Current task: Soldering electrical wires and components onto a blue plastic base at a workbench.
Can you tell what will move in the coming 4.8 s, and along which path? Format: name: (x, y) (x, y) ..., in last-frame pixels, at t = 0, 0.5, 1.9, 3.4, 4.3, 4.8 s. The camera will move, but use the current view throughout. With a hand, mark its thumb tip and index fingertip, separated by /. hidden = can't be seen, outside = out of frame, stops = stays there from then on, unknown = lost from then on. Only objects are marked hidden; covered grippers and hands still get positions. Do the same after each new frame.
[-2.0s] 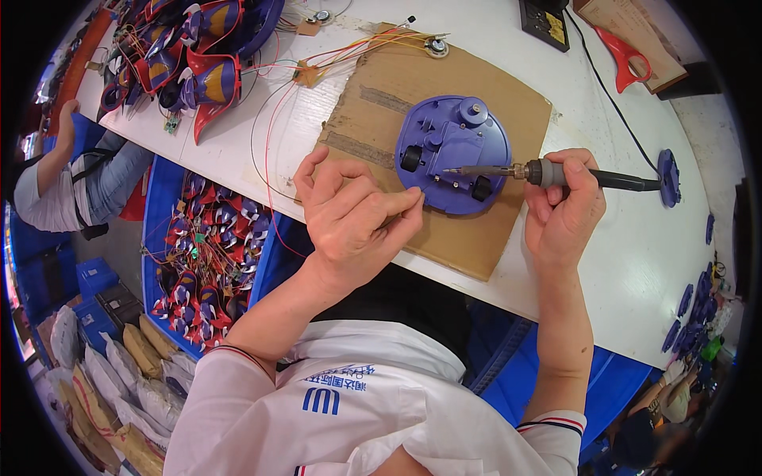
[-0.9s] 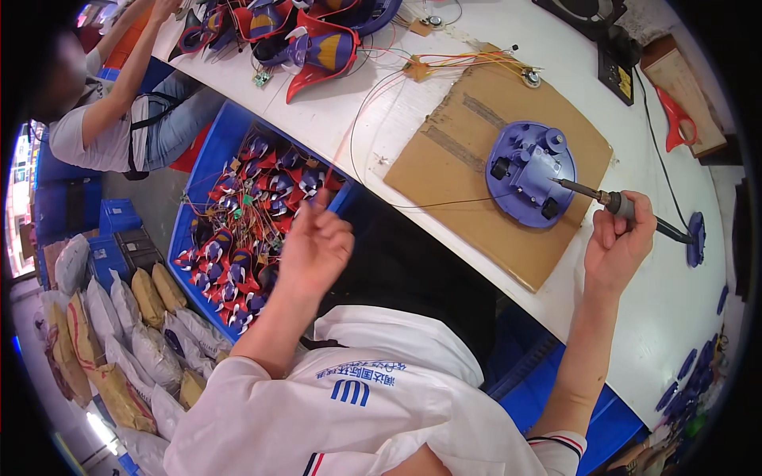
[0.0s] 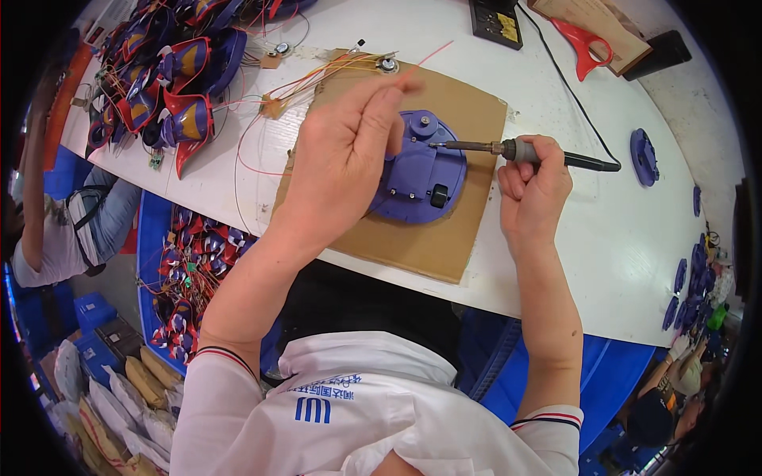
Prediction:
soldering iron: (522, 150) (521, 151) hidden hidden (542, 140) (537, 140)
thin red wire: (242, 161) (242, 180) (245, 181) (252, 173) (271, 190) (269, 196)
left hand: (397, 101)/(416, 106) (387, 154)/(389, 143) (388, 174)/(392, 168) (434, 199)/(437, 158) (413, 267)/(419, 262) (412, 263)/(425, 258)

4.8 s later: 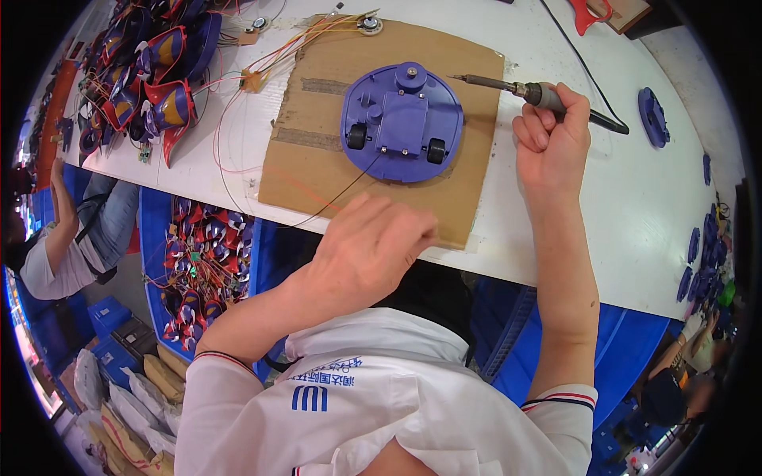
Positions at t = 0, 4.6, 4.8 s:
soldering iron: (542, 95) hidden (526, 105)
thin red wire: (256, 170) (233, 163) (233, 163)
left hand: (414, 230)/(427, 224) (400, 116)/(404, 116) (401, 117)/(405, 116)

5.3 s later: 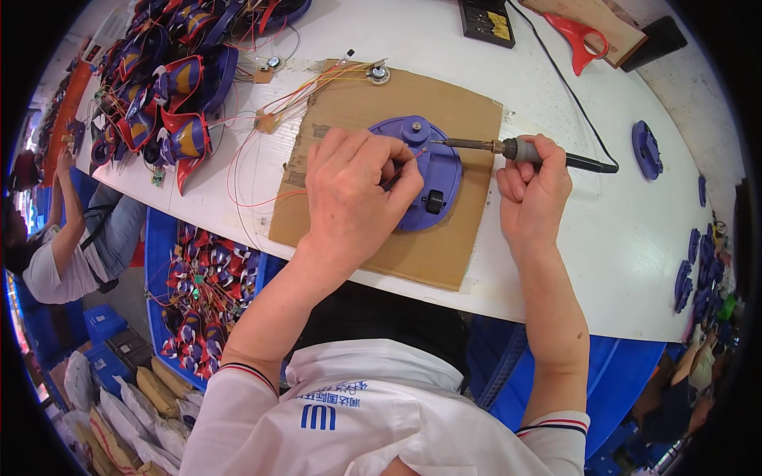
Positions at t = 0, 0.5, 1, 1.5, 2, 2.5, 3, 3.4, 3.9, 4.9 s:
soldering iron: (522, 150) (538, 147) (550, 146) (548, 144) (543, 143) (545, 149) (524, 137) (521, 114) hidden hidden
round blue plastic base: (416, 173) (415, 172) (300, 129) (283, 129) (294, 99) (180, 42) hidden hidden hidden hidden
red and purple toy shell with wiring: (185, 139) (185, 139) (185, 139) (188, 140) (282, 78) (167, 29) hidden hidden hidden hidden
thin red wire: (245, 205) (246, 208) (201, 208) (250, 214) hidden hidden hidden hidden hidden hidden
round blue plastic base: hidden hidden hidden hidden hidden hidden (696, 296) (696, 296) (696, 296) (665, 274)
round blue plastic base: hidden hidden hidden hidden hidden hidden (697, 312) (697, 312) (697, 312) (669, 288)
left hand: (401, 166)/(404, 165) (408, 174)/(412, 144) (311, 162)/(261, 110) (228, 127)/(163, 120) (323, 108)/(263, 33) (188, 27)/(145, 18) (278, 180)/(277, 155) (449, 319)/(471, 318) (663, 266)/(674, 240) (670, 282)/(670, 256)
right hand: (541, 139)/(523, 144) (553, 139)/(537, 139) (565, 137)/(558, 147) (562, 136)/(557, 146) (560, 135)/(556, 145) (555, 137)/(550, 144) (538, 131)/(532, 143) (525, 105)/(516, 119) (440, 92)/(449, 83) (437, 68)/(428, 64)

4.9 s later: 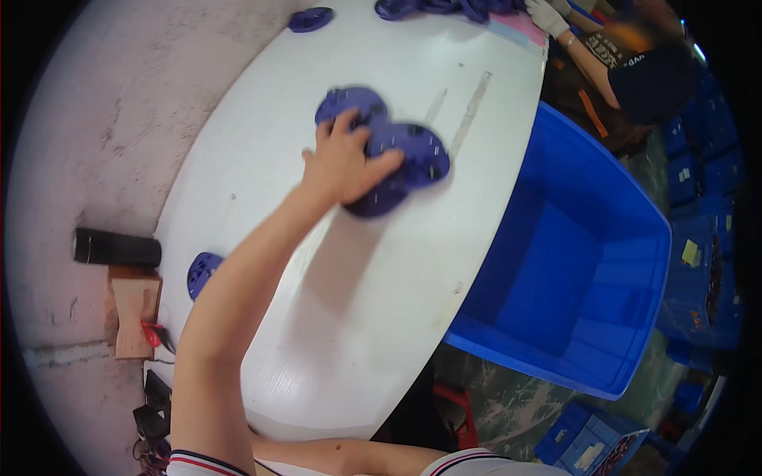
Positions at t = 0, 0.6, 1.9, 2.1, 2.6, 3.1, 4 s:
soldering iron: hidden (227, 433) (217, 414) (222, 412) (217, 401) stops
round blue plastic base: (204, 274) (213, 278) (226, 390) stops
round blue plastic base: (350, 113) (274, 324) stops
round blue plastic base: (375, 190) (329, 387) stops
round blue plastic base: (412, 155) (332, 326) (248, 475) (262, 474) (255, 469) (247, 463) outside
left hand: (398, 159)/(367, 141) (234, 285)/(215, 280) outside outside outside (262, 460)/(229, 466) outside
right hand: (209, 437)/(208, 426) (223, 444)/(238, 445) (211, 415)/(220, 419) (215, 410)/(223, 413) (208, 397)/(216, 401) (208, 389)/(215, 393) (210, 395)/(218, 397)

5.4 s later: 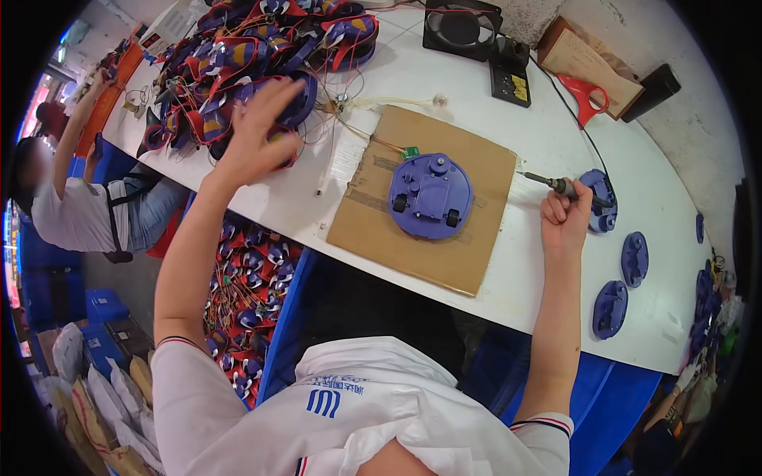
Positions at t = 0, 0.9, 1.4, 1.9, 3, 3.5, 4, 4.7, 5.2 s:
soldering iron: (566, 187) (564, 189) (561, 189) (559, 188) hidden hidden (514, 186) stops
red and purple toy shell with wiring: (272, 148) (253, 144) stops
thin red wire: hidden (351, 80) (428, 115) (416, 76) (316, 146) stops
left hand: (310, 159)/(316, 102) (424, 64)/(423, 48) (420, 106)/(415, 96) (481, 112)/(477, 105) (418, 190)/(419, 188) (428, 192)/(427, 194) stops

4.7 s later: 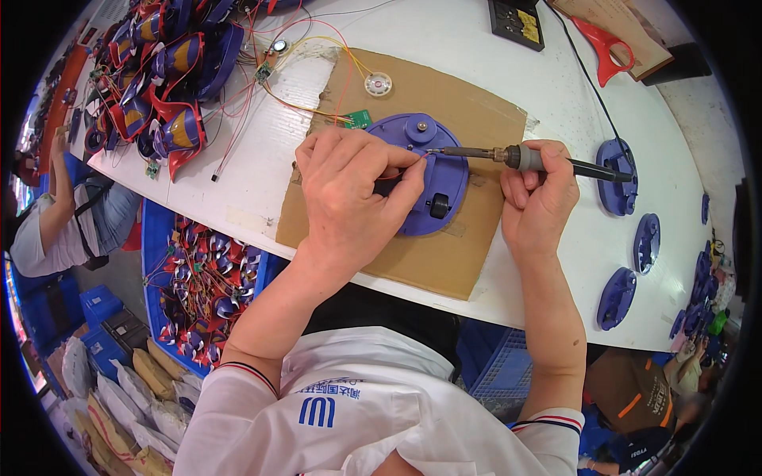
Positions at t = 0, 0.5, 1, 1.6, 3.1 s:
soldering iron: (526, 158) (528, 159) (527, 156) (536, 155) (552, 166)
left hand: (408, 164)/(406, 175) (408, 164)/(406, 175) (408, 163)/(406, 174) (406, 162)/(406, 170) outside

